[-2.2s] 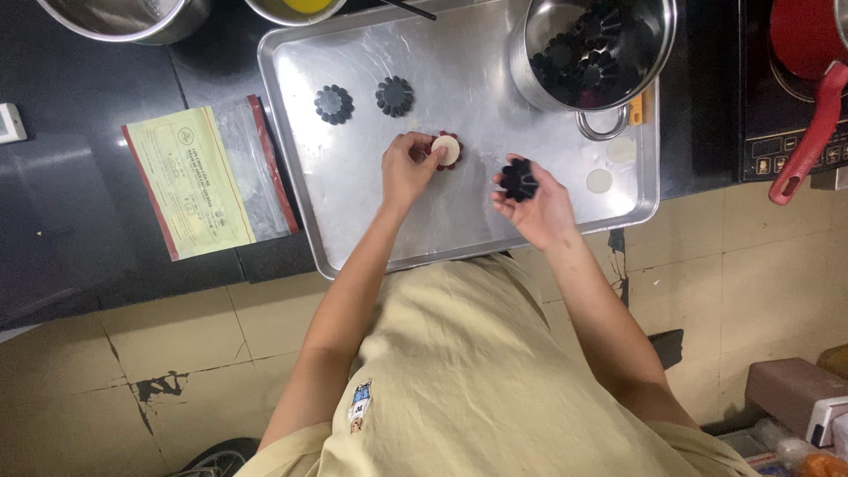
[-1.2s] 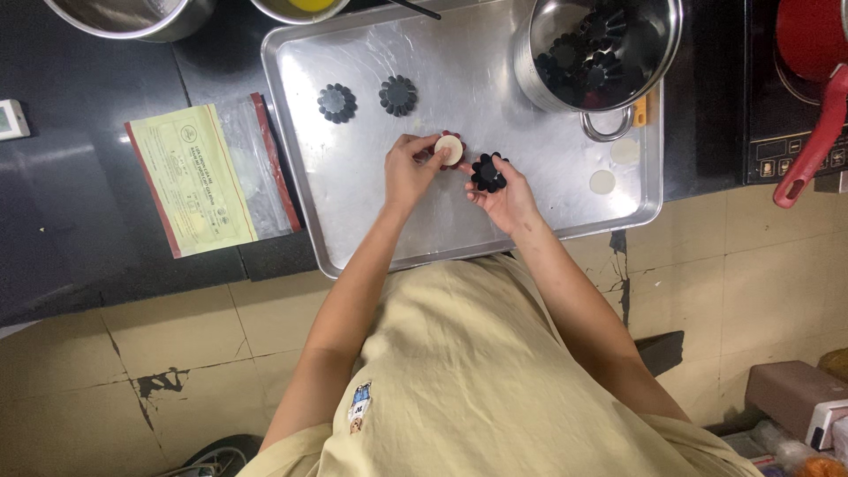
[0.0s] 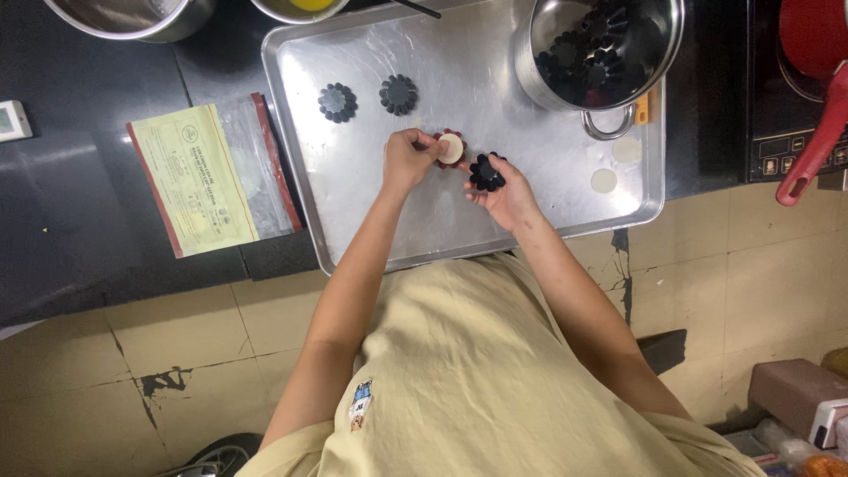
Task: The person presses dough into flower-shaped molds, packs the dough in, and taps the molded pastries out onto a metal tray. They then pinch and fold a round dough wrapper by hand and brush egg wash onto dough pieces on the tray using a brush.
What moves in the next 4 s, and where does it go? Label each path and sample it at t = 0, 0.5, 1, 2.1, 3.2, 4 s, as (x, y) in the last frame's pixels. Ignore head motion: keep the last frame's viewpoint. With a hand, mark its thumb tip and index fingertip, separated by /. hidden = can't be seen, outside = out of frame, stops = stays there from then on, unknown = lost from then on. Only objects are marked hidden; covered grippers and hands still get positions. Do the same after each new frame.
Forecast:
red fluted mold with black interior: (488, 172) (486, 172) (486, 172) (505, 169) (452, 149) (447, 152)
left hand: (454, 135)/(442, 142) (455, 135)/(443, 142) (453, 134)/(442, 141) (448, 140)/(438, 136) (429, 130)/(431, 132) (460, 165)/(441, 137)
right hand: (487, 142)/(468, 149) (486, 142)/(468, 148) (485, 143)/(469, 148) (525, 140)/(489, 152) (443, 164)/(455, 124) (445, 158)/(450, 125)

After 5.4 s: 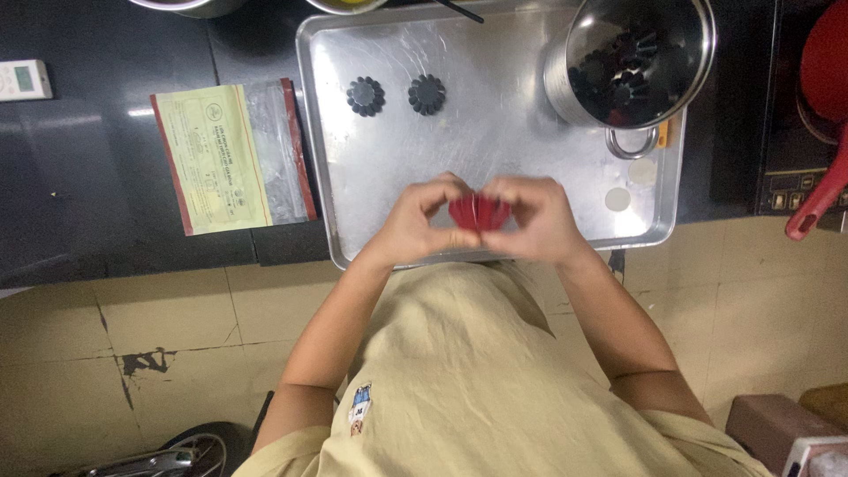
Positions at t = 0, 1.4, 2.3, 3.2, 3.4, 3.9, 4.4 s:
red fluted mold with black interior: (478, 212) (485, 85) stops
zip bag with yellow label: (233, 158) (228, 160) (294, 176) (268, 162) stops
stack of round dough wrappers: hidden hidden hidden (388, 177) (394, 190) (425, 207) (434, 228)
left hand: (476, 244)/(470, 211) (265, 185)/(262, 185) (286, 203)/(254, 174) (384, 197)/(376, 171) (399, 216)/(384, 185) (442, 248)/(414, 214) (448, 271)/(426, 236)
right hand: (479, 237)/(486, 214) (288, 200)/(285, 190) (285, 189)/(280, 167) (387, 209)/(377, 157) (404, 220)/(404, 182) (444, 233)/(451, 215) (453, 255)/(458, 239)

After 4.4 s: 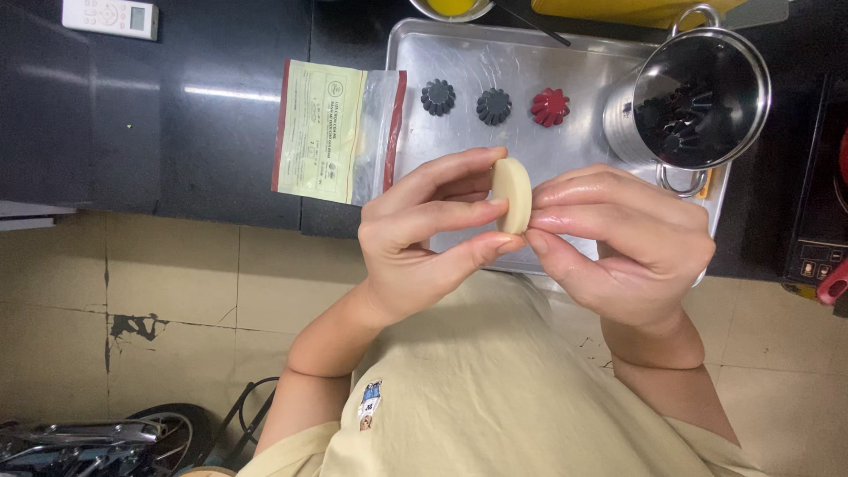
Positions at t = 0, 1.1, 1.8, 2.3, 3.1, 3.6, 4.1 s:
stack of round dough wrappers: (511, 196) (507, 197) (516, 187) (506, 192) (482, 187) (473, 179) (479, 197)
round dough wrapper: hidden hidden hidden hidden (500, 194) (516, 161) (547, 167)
left hand: (511, 242)/(502, 202) (515, 238)/(497, 206) (506, 228)/(497, 213) (507, 228)/(476, 208) (492, 211)/(487, 152) (465, 192)/(474, 143) (475, 220)/(475, 160)
right hand: (523, 224)/(537, 205) (530, 223)/(538, 206) (519, 227)/(536, 207) (515, 210)/(535, 204) (518, 179)/(523, 171) (551, 153)/(531, 149) (544, 174)/(558, 146)

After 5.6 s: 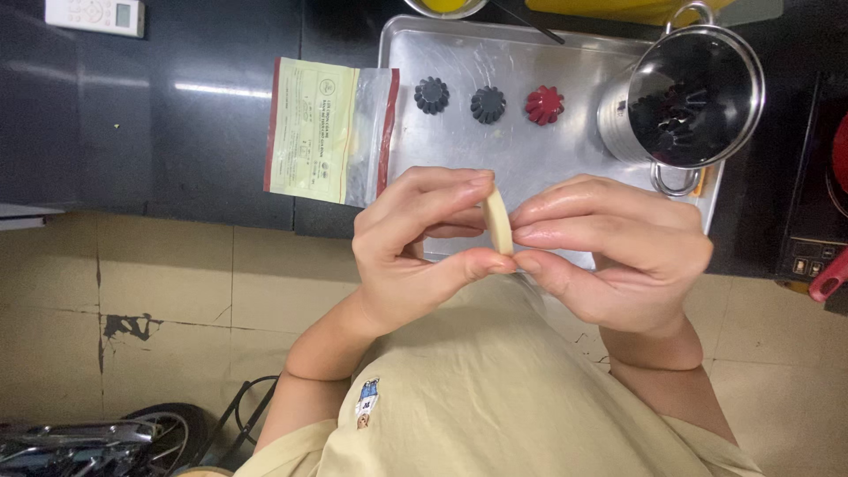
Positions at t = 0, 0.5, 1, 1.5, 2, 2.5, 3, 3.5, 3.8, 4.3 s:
stack of round dough wrappers: (498, 220) (501, 205) (514, 211) (503, 203) (487, 210) (488, 201) (474, 199) (462, 173) (506, 193) (508, 204)
round dough wrapper: hidden hidden hidden hidden (504, 235) (503, 208) (526, 176) (513, 166) stops
left hand: (503, 261)/(480, 184) (511, 248)/(494, 216) (505, 252)/(500, 225) (502, 241)/(497, 218) (496, 254)/(460, 191) (492, 239)/(475, 171) (449, 215)/(482, 157) (450, 193)/(454, 131) (501, 234)/(491, 167) (509, 250)/(498, 215)
right hand: (508, 250)/(525, 223) (518, 234)/(532, 210) (528, 238)/(543, 218) (520, 232)/(535, 209) (511, 234)/(523, 217) (509, 206)/(515, 191) (565, 169)/(542, 167) (543, 171)/(558, 148) (539, 207)/(548, 192) (525, 234)/(539, 207)

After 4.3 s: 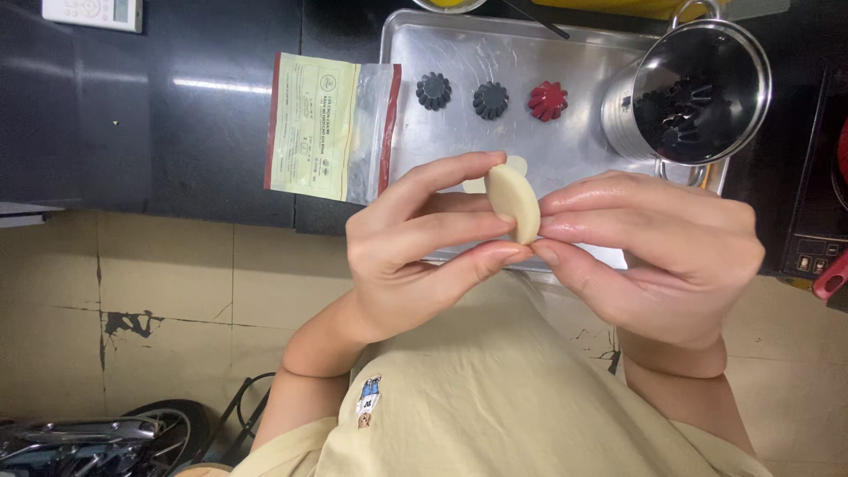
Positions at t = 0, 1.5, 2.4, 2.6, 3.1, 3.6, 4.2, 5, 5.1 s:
stack of round dough wrappers: (513, 203) (520, 207) (512, 192) (518, 197) (516, 195) (499, 208) (493, 207) (465, 191) (452, 192)
round dough wrapper: hidden hidden hidden hidden hidden (515, 227) (527, 192) (557, 147) (558, 131)
left hand: (514, 249)/(503, 214) (512, 251)/(508, 225) (510, 234)/(499, 199) (502, 240)/(487, 186) (513, 242)/(492, 161) (501, 244)/(497, 174) (491, 213)/(495, 157) (469, 194)/(487, 151) (463, 174)/(475, 138)
right hand: (531, 233)/(545, 206) (532, 242)/(555, 215) (529, 223)/(548, 206) (532, 225)/(547, 205) (517, 235)/(543, 202) (525, 222)/(538, 208) (544, 187)/(540, 186) (589, 146)/(571, 140) (579, 139)/(573, 130)

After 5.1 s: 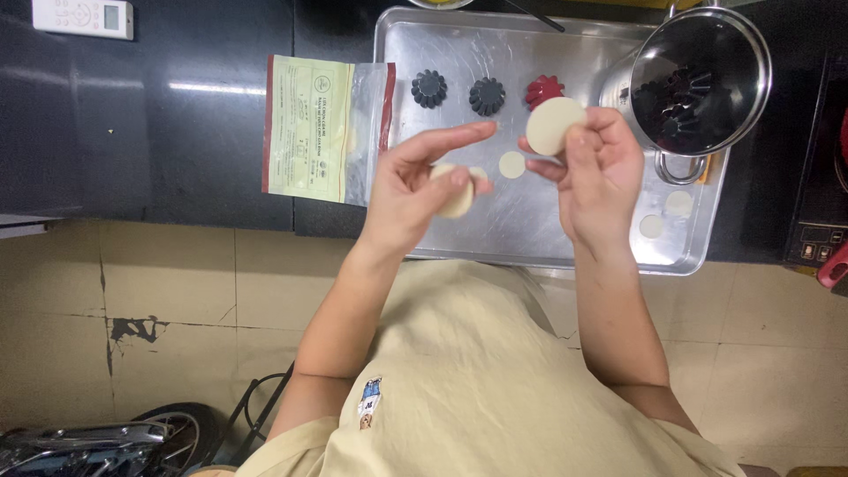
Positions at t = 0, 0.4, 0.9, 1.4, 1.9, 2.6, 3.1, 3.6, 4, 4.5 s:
stack of round dough wrappers: (450, 191) (429, 160) (492, 196) (508, 210) (484, 223) (508, 228) (509, 225) (509, 224) (493, 194) (491, 198)
round dough wrapper: (555, 126) (483, 141) stops
left hand: (461, 173)/(472, 135) (429, 155)/(423, 110) (493, 223)/(472, 161) (508, 257)/(498, 236) (491, 269)/(476, 245) (510, 277)/(496, 253) (505, 275)/(491, 252) (505, 271)/(490, 256) (515, 232)/(490, 217) (512, 237)/(487, 223)
right hand: (577, 133)/(571, 124) (500, 146)/(506, 128) (506, 216)/(522, 204) (528, 241)/(537, 216) (512, 253)/(516, 230) (532, 260)/(539, 236) (530, 252)/(535, 232) (536, 257)/(541, 228) (520, 221)/(532, 200) (516, 224)/(525, 204)

